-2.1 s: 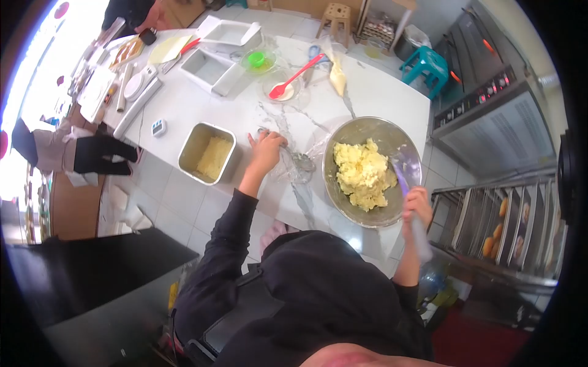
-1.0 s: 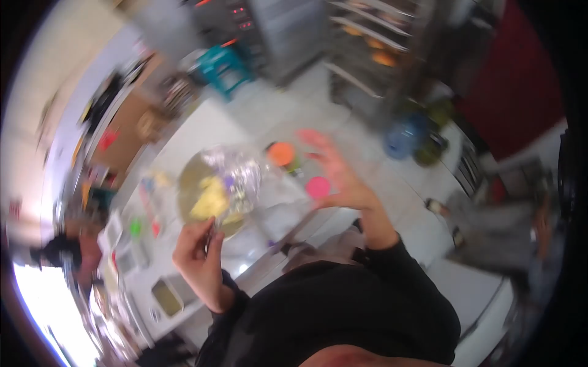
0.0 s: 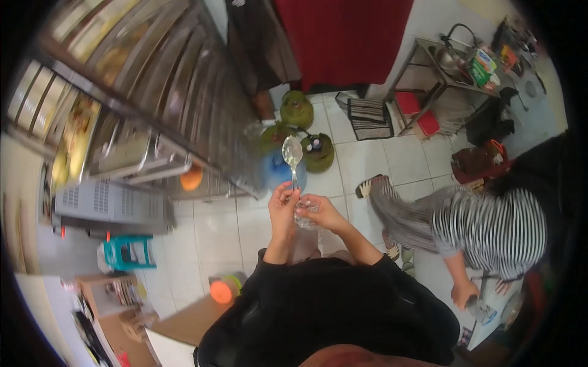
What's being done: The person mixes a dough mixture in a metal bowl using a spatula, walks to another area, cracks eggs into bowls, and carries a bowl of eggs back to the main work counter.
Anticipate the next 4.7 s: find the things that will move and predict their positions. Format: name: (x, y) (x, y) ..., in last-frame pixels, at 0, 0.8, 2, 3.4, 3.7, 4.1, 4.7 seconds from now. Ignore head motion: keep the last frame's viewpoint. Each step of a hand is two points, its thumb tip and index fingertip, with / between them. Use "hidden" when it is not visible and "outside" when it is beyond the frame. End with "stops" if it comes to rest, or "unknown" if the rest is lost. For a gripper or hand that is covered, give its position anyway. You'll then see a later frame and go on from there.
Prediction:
metal spoon: (293, 161) (453, 135) (461, 71) (459, 70) (459, 70) (459, 70) hidden
crumpled clear plastic wrap: (307, 214) (444, 153) (483, 87) hidden hidden hidden hidden
left hand: (297, 191)/(289, 183) (433, 45)/(439, 75) (486, 67)/(485, 66) (509, 78)/(508, 78) (513, 82)/(513, 83) (510, 77)/(509, 74) (502, 69)/(496, 65)
right hand: (298, 209)/(297, 203) (454, 130)/(452, 130) (495, 76)/(492, 75) (510, 85)/(512, 86) (513, 82)/(514, 83) (512, 80)/(511, 84) (485, 55)/(483, 58)

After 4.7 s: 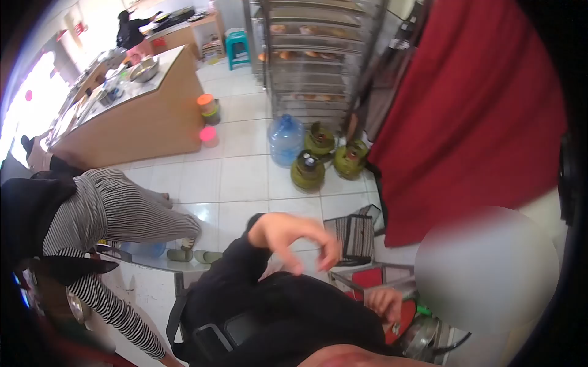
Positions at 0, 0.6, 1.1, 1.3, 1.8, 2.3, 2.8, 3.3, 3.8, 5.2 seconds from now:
empty clear plastic bowl: hidden hidden hidden hidden hidden hidden hidden (190, 10) (207, 42) (199, 66)
left hand: (299, 275)/(320, 269) (236, 112)/(255, 107) (188, 75)/(191, 69) (167, 50)/(181, 45) (170, 7)/(174, 5) outside (180, 4)/(183, 1) (167, 48)/(167, 49) (188, 43)/(188, 43) (197, 68)/(195, 72)
right hand: (388, 315)/(379, 309) (361, 115)/(341, 114) (252, 44)/(239, 45) (226, 30)/(215, 35) (215, 29)/(213, 31) (217, 17)/(216, 19) (205, 13)/(204, 16) (184, 15)/(185, 16) (205, 38)/(209, 38) (216, 38)/(216, 38)

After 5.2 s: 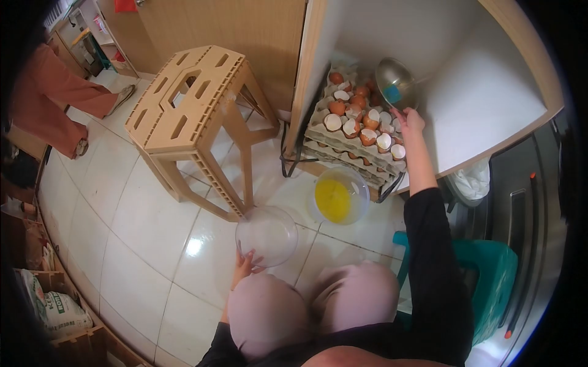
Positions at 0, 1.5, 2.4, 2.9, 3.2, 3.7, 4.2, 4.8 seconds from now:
empty clear plastic bowl: (266, 236) (232, 245) stops
small steel bowl: (396, 83) (296, 250) stops
teal spatula with clear handle: (395, 93) (296, 246) stops
cardboard egg tray with shells: (360, 115) (360, 115) (374, 115) (364, 112) (372, 110) (382, 119) stops
left hand: (251, 254)/(238, 243) (325, 171)/(322, 146) (367, 131)/(364, 120) (358, 125)/(360, 117) (367, 119)/(371, 107) (360, 106)/(369, 97) stops
right hand: (406, 108)/(404, 106) (333, 246)/(334, 234) (383, 196)/(379, 192) (378, 164)/(380, 158) (383, 145)/(385, 140) (384, 133)/(389, 127) (376, 131)/(381, 123) (333, 253)/(334, 242)

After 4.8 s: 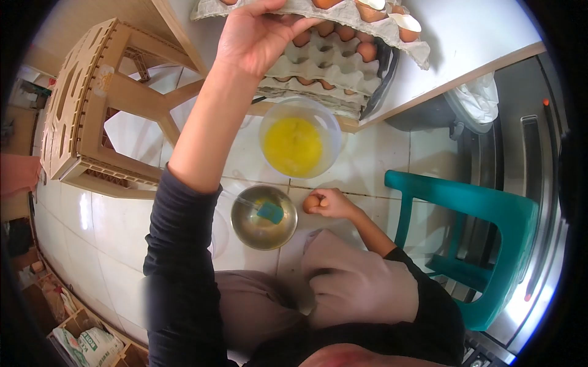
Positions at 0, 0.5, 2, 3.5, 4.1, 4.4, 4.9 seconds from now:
teal spatula with clear handle: (265, 210) (265, 210) (265, 210) (265, 210) (231, 201) (299, 102) (331, 30)
cardboard egg tray with shells: (326, 11) (331, 14) (333, 23) (300, 39) stops
brown egg: hidden hidden hidden (251, 239) (221, 239) (223, 239) (195, 236)
brown egg: hidden hidden hidden (280, 204) (317, 129) (343, 76) (378, 28)
left hand: outside outside (270, 5)/outside (247, 239)/(248, 222) (234, 238)/(223, 231) (234, 239)/(223, 231) (205, 229)/(191, 225)
right hand: (311, 211)/(311, 195) (307, 194)/(318, 184) (271, 23)/(282, 9) (259, 213)/(259, 194) (231, 206)/(234, 203) (322, 40)/(326, 50) (354, 2)/(368, 11)

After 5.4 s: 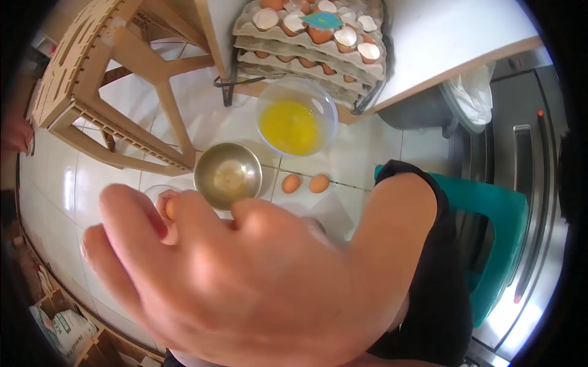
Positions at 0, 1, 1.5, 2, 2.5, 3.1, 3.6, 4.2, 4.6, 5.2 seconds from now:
brown egg: (171, 208) (200, 209) (212, 209) (223, 193) (215, 194) (220, 193) (220, 193) (215, 198) (212, 201) (221, 214)
brown egg: hidden hidden (256, 177) (226, 188) (232, 179) (235, 182) (236, 182) (241, 178) (237, 175) (317, 158)
left hand: (195, 200)/(185, 191) (214, 210)/(207, 189) (219, 211)/(213, 197) (210, 184)/(225, 178) (214, 186)/(216, 173) (233, 192)/(225, 176) (233, 191)/(227, 176) (217, 191)/(219, 176) (214, 185)/(216, 177) (213, 195)/(222, 193)
right hand: (204, 284)/(177, 265) (214, 269)/(210, 246) (261, 169)/(251, 169) (229, 197)/(224, 174) (237, 183)/(232, 165) (241, 189)/(236, 171) (244, 188)/(235, 169) (253, 184)/(240, 170) (240, 184)/(238, 163) (322, 180)/(325, 142)

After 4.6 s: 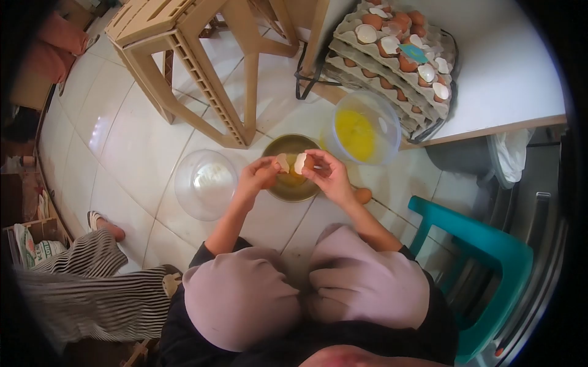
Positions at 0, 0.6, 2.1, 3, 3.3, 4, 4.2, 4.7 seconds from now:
brown egg: (363, 195) (363, 195) (323, 174) (302, 165) (300, 168) (307, 166) (315, 164) (307, 172)
brown egg: (268, 181) (277, 195) (292, 171) (279, 171) (279, 173) (269, 172) (265, 171) (280, 183)
brown egg: (302, 163) (395, 166) hidden hidden hidden hidden hidden hidden
left hand: (277, 165)/(278, 160) (276, 174)/(283, 175) (281, 165)/(293, 157) (293, 178)/(291, 153) (294, 180)/(292, 159) (277, 175)/(285, 162) (277, 169)/(275, 155) (293, 180)/(290, 177)
right hand: (305, 172)/(307, 153) (394, 186)/(404, 155) (326, 189)/(327, 160) (307, 171)/(302, 156) (304, 179)/(303, 156) (318, 178)/(307, 157) (316, 175)/(315, 152) (309, 185)/(311, 162)

